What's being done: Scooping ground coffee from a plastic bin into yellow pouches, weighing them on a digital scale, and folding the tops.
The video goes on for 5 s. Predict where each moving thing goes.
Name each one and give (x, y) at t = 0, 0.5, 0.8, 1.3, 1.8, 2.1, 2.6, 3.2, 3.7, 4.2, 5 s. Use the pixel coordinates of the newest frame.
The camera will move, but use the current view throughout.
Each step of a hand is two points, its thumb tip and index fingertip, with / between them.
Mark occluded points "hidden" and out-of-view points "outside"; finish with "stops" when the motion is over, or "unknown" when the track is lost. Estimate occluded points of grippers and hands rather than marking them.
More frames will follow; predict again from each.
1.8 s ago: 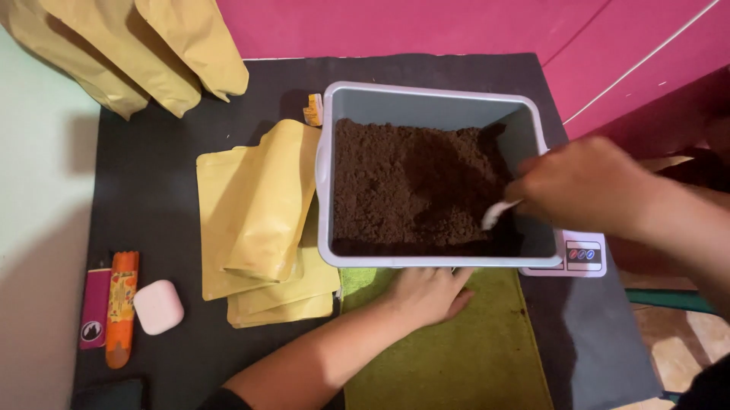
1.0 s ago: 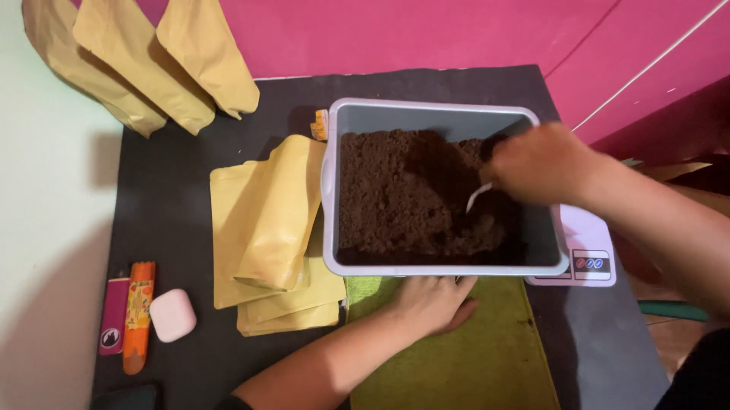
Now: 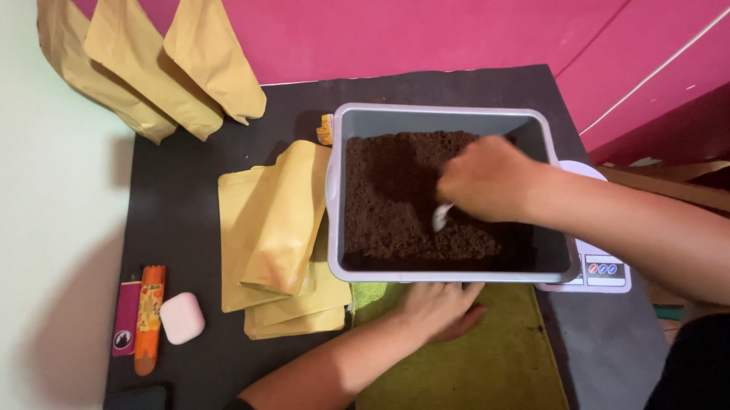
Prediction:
white plastic spoon: (446, 208) (452, 166) (371, 135) (489, 174) (475, 223) (396, 213) (450, 146) (443, 171) (427, 164) (391, 167) (367, 223)
left hand: (481, 307)/(480, 269) (452, 295)/(475, 273) (481, 309)/(477, 289) (483, 306)/(476, 274) (481, 306)/(477, 271) (482, 308)/(480, 270) (483, 307)/(479, 270) (484, 308)/(480, 271) (483, 307)/(478, 273) (481, 309)/(466, 292) (481, 307)/(485, 279)
right hand: (456, 194)/(443, 215) (454, 158)/(481, 163) (383, 142)/(389, 136) (510, 168)/(512, 173) (488, 214)/(490, 223) (398, 203)/(401, 218) (467, 143)/(469, 141) (463, 172)/(454, 172) (451, 162)/(441, 163) (392, 173)/(394, 175) (382, 198)/(374, 224)

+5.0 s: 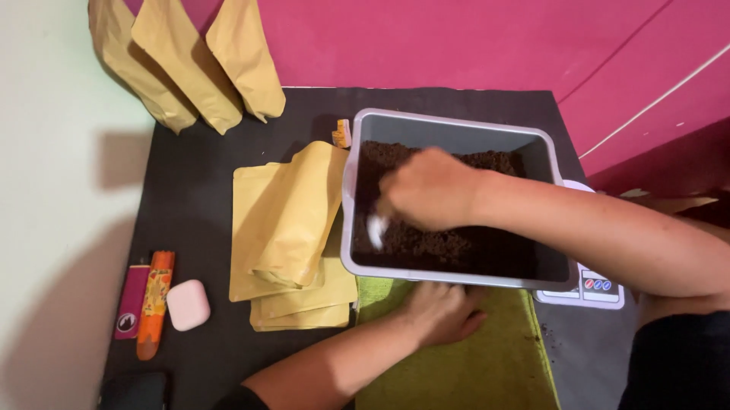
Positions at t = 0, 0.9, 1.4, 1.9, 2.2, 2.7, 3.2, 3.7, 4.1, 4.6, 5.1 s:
white plastic spoon: (380, 223) (438, 185) (380, 151) (495, 177) (507, 149) (532, 236) (498, 229) (494, 193) (471, 166) (473, 206) (501, 207)
left hand: (483, 313)/(487, 287) (464, 311)/(477, 285) (485, 319)/(470, 298) (485, 316)/(483, 278) (485, 317)/(477, 287) (479, 318)/(484, 288) (485, 317)/(482, 283) (482, 320)/(479, 288) (488, 320)/(480, 288) (485, 318)/(480, 288) outside
right hand: (396, 200)/(386, 225) (453, 170)/(460, 179) (385, 156)/(387, 157) (496, 177)/(524, 175) (529, 153)/(543, 158) (532, 241)/(538, 241) (502, 216)/(506, 221) (511, 178)/(537, 190) (485, 169)/(475, 162) (466, 216)/(462, 217) (497, 211)/(493, 211)

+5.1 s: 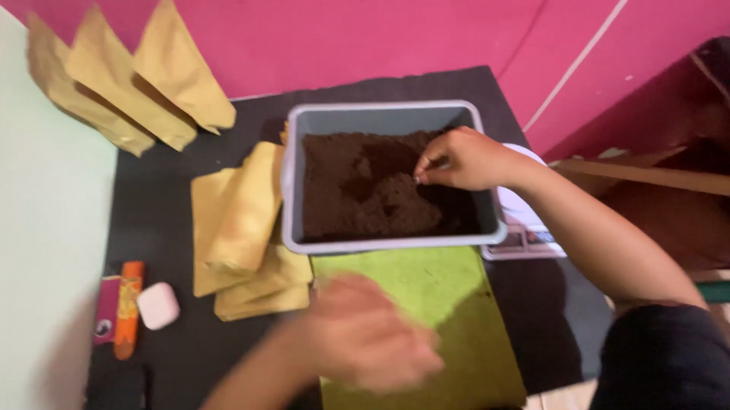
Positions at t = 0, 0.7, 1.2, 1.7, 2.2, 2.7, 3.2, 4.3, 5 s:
white plastic spoon: (424, 174) (463, 175) (476, 171) (475, 179) (484, 207) (447, 235) (464, 355) hidden (487, 156)
yellow foil-lined pouch: (248, 211) (252, 210) (207, 198) (340, 257) (376, 275) (386, 275) (400, 314) (416, 272) (299, 241)
left hand: (439, 357)/(409, 352) (285, 206)/(221, 160) (231, 214)/(155, 141) (328, 322)/(305, 242) (361, 328)/(349, 235) (373, 331)/(363, 231) (395, 326)/(358, 307) (384, 300)/(367, 250) (275, 291)/(228, 252)
right hand: (421, 179)/(419, 180) (466, 176)/(464, 174) (485, 167)/(481, 172) (482, 176)/(477, 176) (490, 205)/(484, 201) (458, 237)/(446, 237) (527, 380)/(489, 369) (463, 275)/(480, 291) (530, 153)/(532, 139)

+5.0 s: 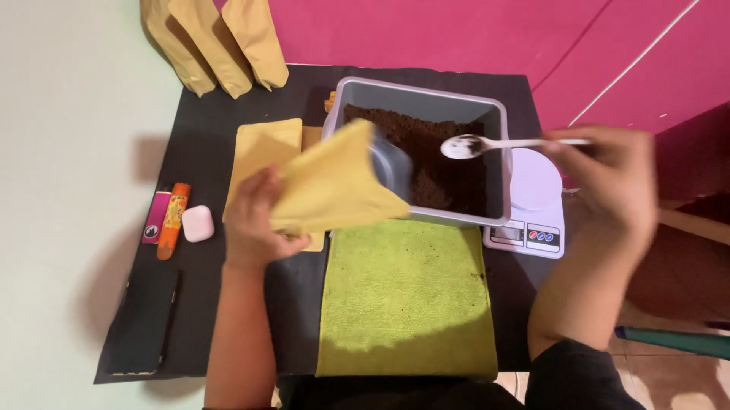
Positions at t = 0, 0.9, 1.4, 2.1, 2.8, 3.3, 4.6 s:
white plastic spoon: (508, 143) (462, 129) (441, 161) (438, 155) (466, 110) (439, 101) (431, 229)
yellow foil-lined pouch: (333, 186) (323, 168) (324, 168) (331, 167) (339, 185) (339, 185) (413, 278)
left hand: (303, 225)/(276, 178) (285, 207)/(262, 162) (291, 207)/(263, 162) (307, 222)/(277, 169) (308, 228)/(289, 177) (315, 234)/(293, 177) (404, 278)/(386, 227)
right hand: (545, 146)/(550, 134) (487, 138)/(483, 135) (451, 162)/(447, 159) (450, 151)/(441, 150) (483, 100)/(471, 100) (454, 87)/(444, 94) (459, 258)/(441, 246)

